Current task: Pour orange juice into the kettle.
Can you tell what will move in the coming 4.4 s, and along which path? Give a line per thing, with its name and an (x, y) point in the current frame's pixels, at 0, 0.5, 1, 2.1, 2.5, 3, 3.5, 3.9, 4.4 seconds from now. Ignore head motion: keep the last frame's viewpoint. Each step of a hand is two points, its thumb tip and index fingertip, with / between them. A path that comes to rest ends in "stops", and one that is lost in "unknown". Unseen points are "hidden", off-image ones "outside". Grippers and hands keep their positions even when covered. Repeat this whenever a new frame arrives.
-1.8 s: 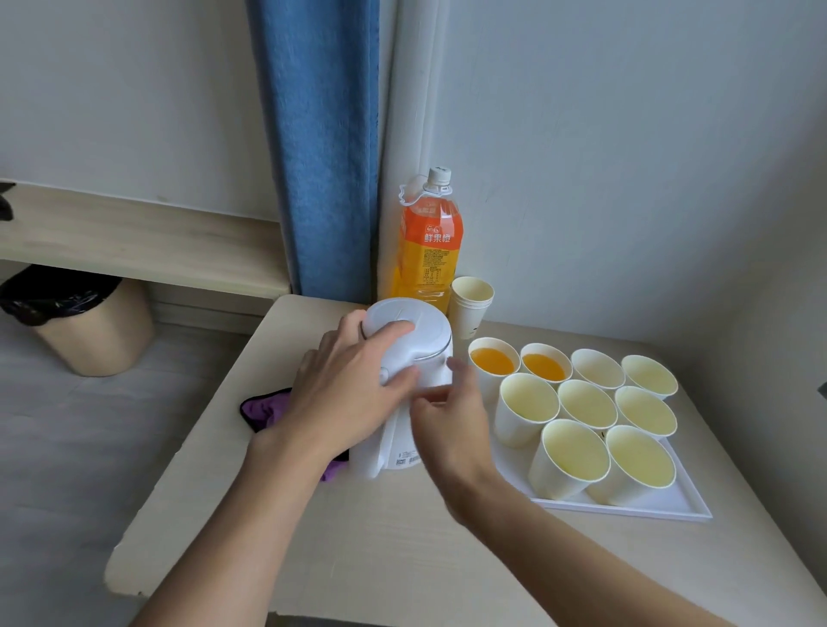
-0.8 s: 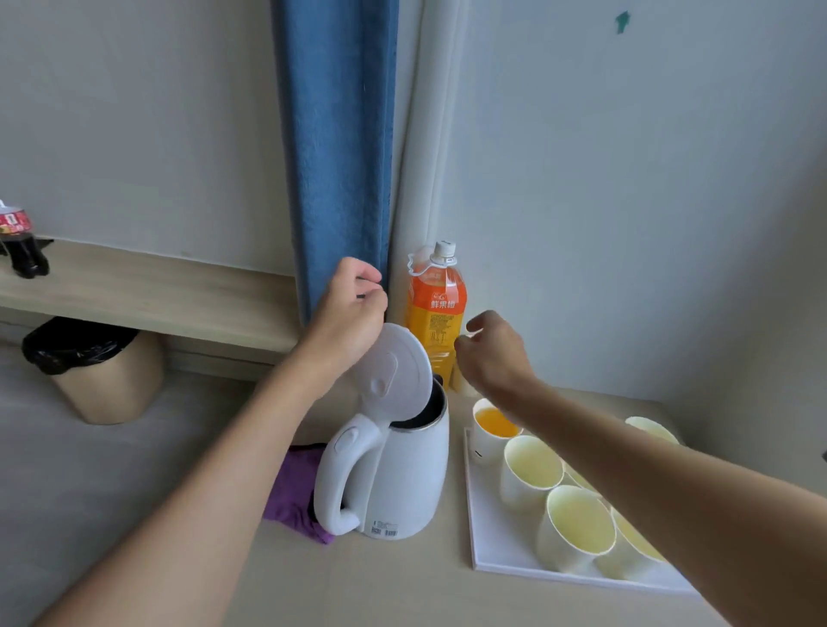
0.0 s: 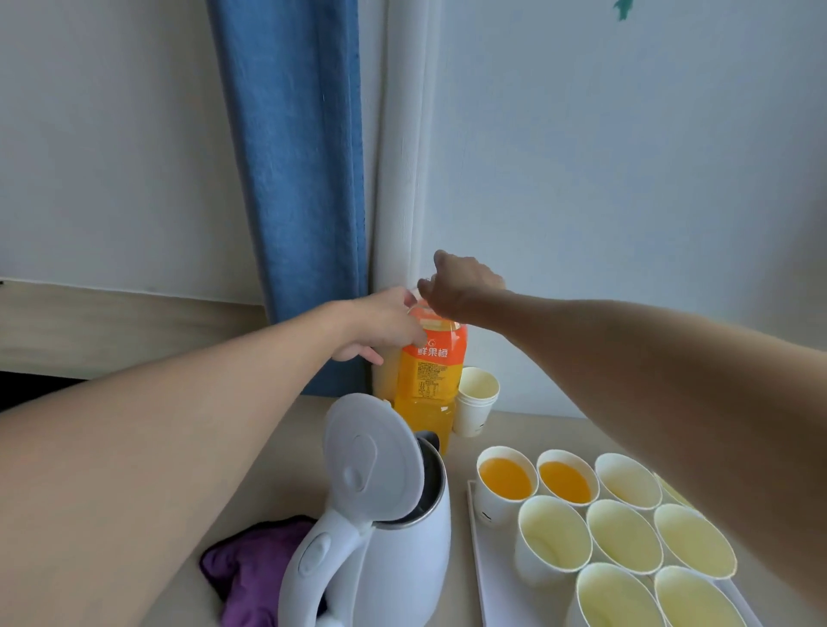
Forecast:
large orange juice bottle: (430, 368) (463, 315) outside outside outside outside outside outside outside
left hand: (430, 344)/(422, 305) (500, 257)/(462, 203) outside/(595, 387) outside outside/(565, 603) outside/(560, 600) outside/(555, 604) outside/(558, 607) outside/(552, 592)
right hand: (420, 276)/(437, 269) (465, 163)/(483, 160) (660, 324)/(722, 346) (536, 597)/outside outside outside/(622, 624) outside outside outside

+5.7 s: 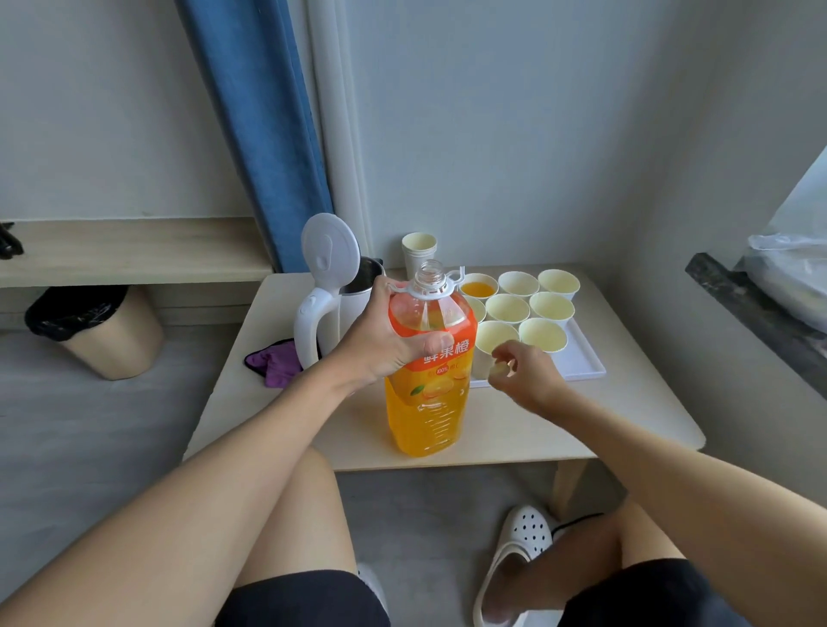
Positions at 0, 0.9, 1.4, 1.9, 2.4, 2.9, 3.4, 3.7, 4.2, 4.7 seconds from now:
large orange juice bottle: (429, 368) (429, 364) (425, 363) (426, 358) (476, 349) (490, 351) (486, 341) (485, 338) (489, 335) (491, 331)
white bottle cap: (499, 370) (503, 411) stops
left hand: (459, 342)/(418, 290) (453, 372)/(413, 294) (437, 376)/(405, 291) (445, 353)/(400, 278) (463, 308)/(437, 269) (452, 305)/(445, 281) (438, 302)/(439, 282) (432, 298)/(438, 286) (428, 294)/(440, 288) (427, 293)/(442, 285)
right hand: (502, 369)/(495, 359) (465, 283)/(476, 241) (425, 364)/(432, 270) (420, 343)/(438, 263) (433, 279)/(453, 212) (421, 281)/(436, 228) (395, 285)/(403, 233) (387, 290)/(394, 243) (384, 291)/(390, 248) (384, 292)/(388, 251)

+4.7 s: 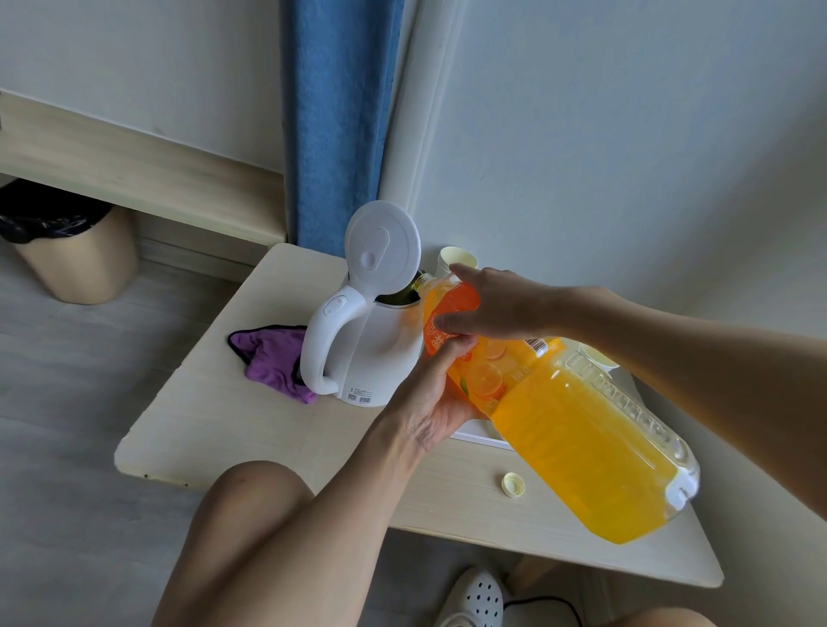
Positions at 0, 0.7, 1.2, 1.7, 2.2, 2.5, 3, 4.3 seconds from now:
large orange juice bottle: (549, 405) (553, 402) (553, 398) (555, 397) (557, 396) (559, 395) (560, 392) (560, 386)
left hand: (493, 340)/(493, 326) (494, 336)/(495, 323) (493, 333)/(491, 319) (495, 333)/(493, 320) (495, 333)/(495, 319) (497, 330)/(497, 317) (498, 327)/(501, 316) (496, 325)/(501, 311)

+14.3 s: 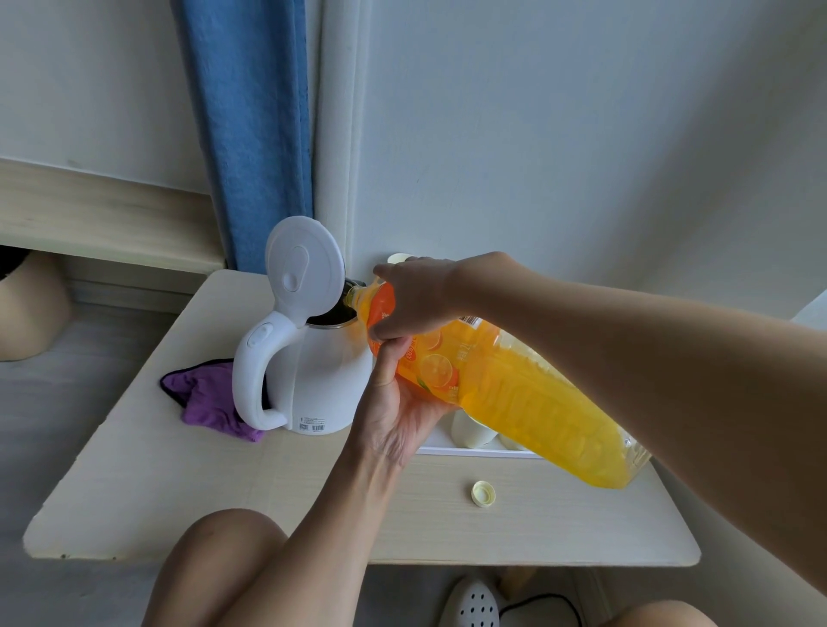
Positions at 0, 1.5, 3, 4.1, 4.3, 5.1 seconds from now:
large orange juice bottle: (501, 383) (499, 396) (408, 439) (401, 449) (402, 447) (402, 442)
white bottle cap: (483, 494) (483, 494) (481, 494) hidden hidden (433, 311)
left hand: (435, 329)/(450, 306) (438, 338)/(445, 319) (462, 430)/(412, 313) (452, 418)/(413, 322) (448, 412)/(418, 312) (444, 412)/(414, 322)
right hand: (370, 332)/(380, 282) (371, 332)/(381, 270) (469, 517)/(475, 481) (416, 304)/(410, 297) (437, 312)/(393, 299) (414, 233)/(455, 303)

